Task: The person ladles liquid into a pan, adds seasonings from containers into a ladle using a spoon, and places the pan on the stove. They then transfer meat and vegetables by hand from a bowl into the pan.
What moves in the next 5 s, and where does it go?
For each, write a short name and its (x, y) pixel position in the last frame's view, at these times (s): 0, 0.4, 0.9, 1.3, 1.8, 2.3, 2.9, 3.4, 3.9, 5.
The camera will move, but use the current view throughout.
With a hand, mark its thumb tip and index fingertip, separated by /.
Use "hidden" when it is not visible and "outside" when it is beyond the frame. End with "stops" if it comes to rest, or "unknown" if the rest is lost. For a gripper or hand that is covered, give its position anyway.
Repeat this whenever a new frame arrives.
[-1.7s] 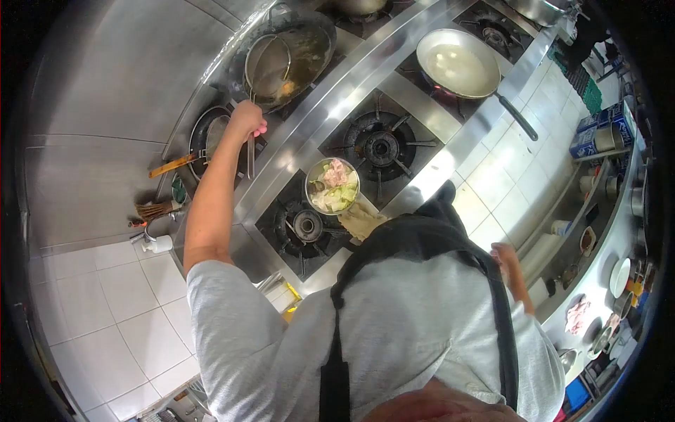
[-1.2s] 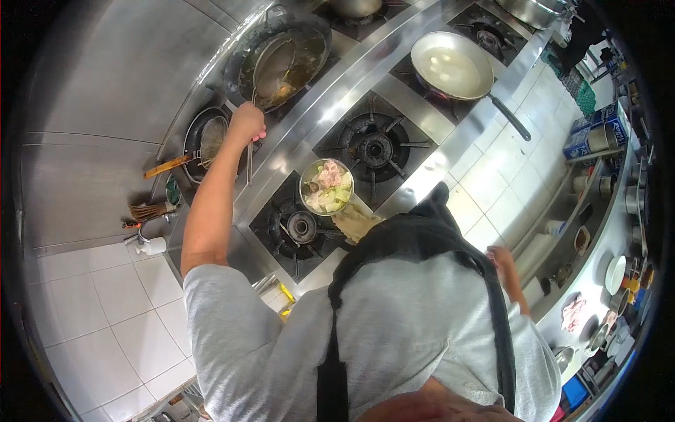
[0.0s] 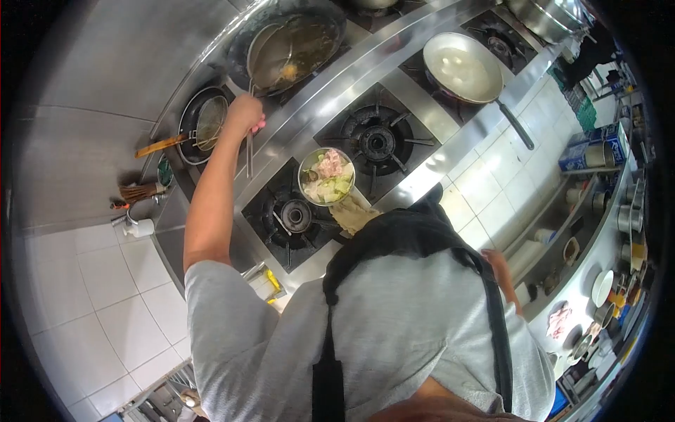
wire mesh skimmer with metal handle: (269, 57) (290, 46) (243, 42) (259, 55) (278, 45) (261, 50) (203, 126) (203, 121) (209, 122) (209, 122)
left hand: (258, 106)/(262, 115) (275, 89)/(279, 95) (234, 85)/(237, 93) (247, 93)/(250, 99) (258, 85)/(261, 89) (256, 89)/(258, 90) (205, 156)/(212, 148) (192, 186)/(190, 173) (294, 184)/(299, 183) (323, 204)/(325, 196)
right hand: (485, 252)/(482, 249) (484, 237)/(481, 236) (485, 247)/(483, 246) (481, 246)/(479, 245) (483, 244)/(481, 242) (484, 241)/(481, 240) (488, 235)/(486, 237) (490, 227)/(486, 227) (478, 269)/(476, 269) (476, 303)/(474, 301)

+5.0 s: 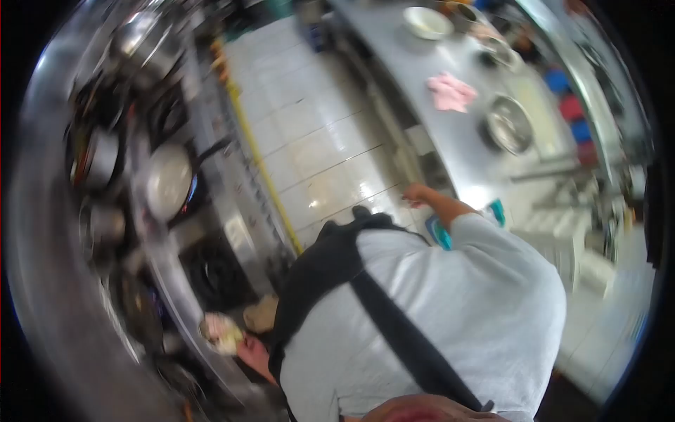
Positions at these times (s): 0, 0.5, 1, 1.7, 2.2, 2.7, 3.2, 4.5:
small steel bowl: (221, 333) (257, 280) (256, 232) (202, 226) (194, 244) (188, 257) (190, 247) (189, 245)
chopped cabbage and mixed vegetables: (227, 339) (262, 289) (258, 245) (198, 239) (189, 259) (184, 268) (184, 258) (184, 258)
left hand: (243, 338)/(240, 333) (274, 302)/(269, 289) (268, 258)/(262, 244) (203, 252)/(190, 240) (195, 270)/(181, 258) (191, 278)/(180, 269) (191, 267)/(180, 256) (192, 267)/(179, 253)
right hand: (404, 201)/(403, 201) (372, 181)/(373, 183) (387, 185)/(386, 185) (324, 159)/(324, 160) (176, 236)/(165, 231) (178, 253)/(173, 252) (167, 243)/(162, 241) (160, 240)/(153, 243)

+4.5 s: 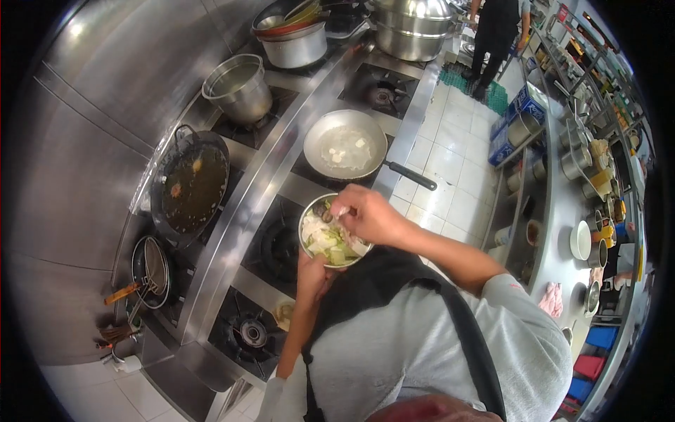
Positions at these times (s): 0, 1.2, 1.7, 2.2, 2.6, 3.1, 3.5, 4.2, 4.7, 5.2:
thin raw meat slice: (344, 216) (343, 201) hidden hidden hidden hidden hidden hidden hidden hidden
left hand: (328, 257)/(325, 230) (325, 252)/(319, 228) (330, 256)/(326, 233) (330, 257)/(324, 234) (328, 259)/(326, 238) (317, 258)/(313, 240) (320, 258)/(319, 236) (324, 255)/(318, 231) (326, 258)/(324, 236) (319, 261)/(312, 234)
right hand: (346, 217)/(337, 211) (345, 200)/(337, 192) (344, 239)/(335, 235) (347, 241)/(339, 237) (344, 241)/(336, 236) (341, 237)/(334, 232) (340, 236)/(334, 230) (343, 236)/(335, 229) (345, 236)/(336, 229) (346, 224)/(336, 218)

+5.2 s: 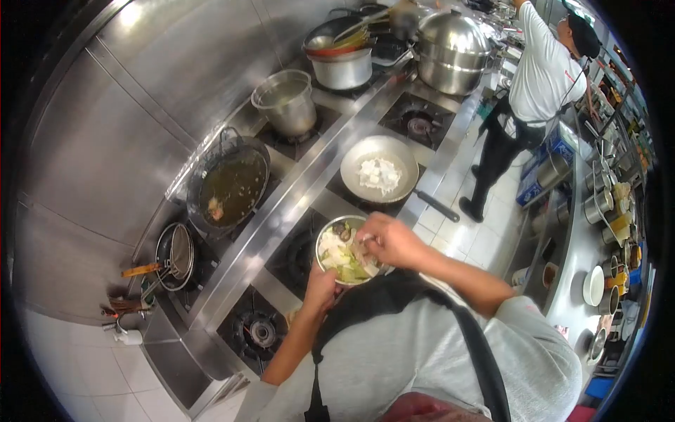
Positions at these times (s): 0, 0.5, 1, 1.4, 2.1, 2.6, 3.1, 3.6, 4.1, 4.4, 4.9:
small steel bowl: (350, 250) (360, 233) (361, 233) (360, 240) (354, 235) (347, 231) (340, 229) (327, 225) (333, 222) stops
thin raw meat slice: (364, 249) (372, 237) (367, 232) (361, 238) (357, 200) (373, 164) hidden hidden hidden hidden hidden
thin raw meat slice: hidden hidden hidden hidden hidden hidden hidden (341, 225) (338, 204) (335, 212) (332, 207)
chopped cabbage and mixed vegetables: (342, 257) (357, 237) (354, 240) (353, 247) (347, 240) (341, 237) (333, 234) (323, 232) (331, 229) stops
left hand: (341, 272)/(339, 247) (354, 249)/(352, 228) (352, 252)/(348, 230) (350, 257)/(346, 237) (345, 255)/(339, 235) (338, 253)/(332, 234) (331, 250)/(324, 233) (320, 245)/(316, 229) (325, 244)/(322, 226) stops
right hand: (371, 242)/(363, 235) (376, 233)/(367, 226) (373, 228)/(367, 222) (364, 228)/(356, 223) (364, 190)/(355, 186) (371, 159)/(370, 157) (364, 166)/(360, 158) (345, 219)/(335, 215) (341, 199)/(335, 197) (341, 208)/(337, 206) (336, 202)/(334, 201)

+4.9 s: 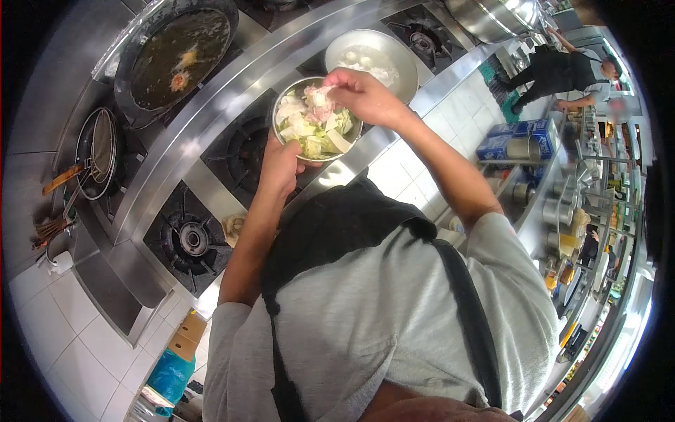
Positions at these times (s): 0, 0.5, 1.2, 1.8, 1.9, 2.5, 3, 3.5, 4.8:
thin raw meat slice: (320, 100) (324, 102) (333, 101) (381, 60) (381, 72) hidden hidden hidden hidden
thin raw meat slice: hidden hidden hidden hidden hidden hidden (316, 108) (319, 105) (377, 72)
right hand: (328, 95)/(323, 92) (330, 94)/(327, 90) (327, 97)/(331, 95) (379, 58)/(384, 53) (379, 71)/(386, 66) (391, 58)/(383, 53) (329, 110)/(322, 99) (329, 106)/(325, 99) (359, 94)/(347, 83)

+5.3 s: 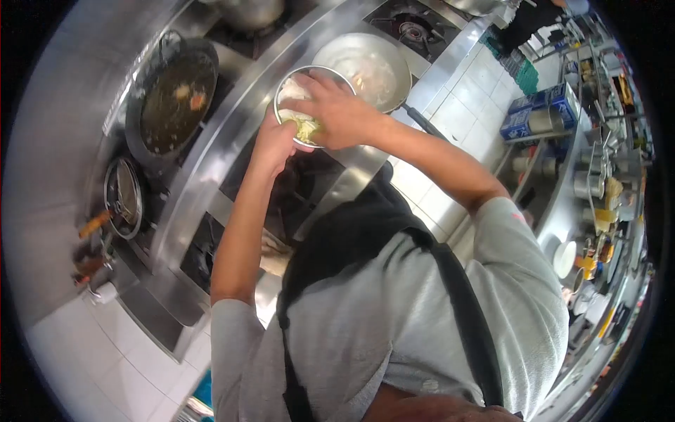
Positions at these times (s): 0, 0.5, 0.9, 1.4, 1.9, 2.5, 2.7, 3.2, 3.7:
small steel bowl: (314, 105) (365, 47) (361, 30) (275, 65) (260, 276) (271, 349) (263, 369) (244, 385) (196, 377)
chopped cabbage and mixed vegetables: (302, 116) (344, 83) (351, 72) stops
left hand: (296, 124)/(296, 99) (351, 48)/(359, 24) (344, 25)/(359, 0) (252, 110)/(246, 81) (270, 307)/(247, 292) (285, 365)/(278, 359) (279, 381)/(276, 378) (256, 396)/(256, 393) (207, 389)/(205, 384)
right hand: (317, 130)/(288, 101) (350, 78)/(339, 54) (370, 76)/(357, 63) (408, 7)/outside (371, 199)/(364, 195) (348, 294)/(342, 293) (323, 336)/(317, 335) (268, 363)/(264, 359) (220, 350)/(218, 347)

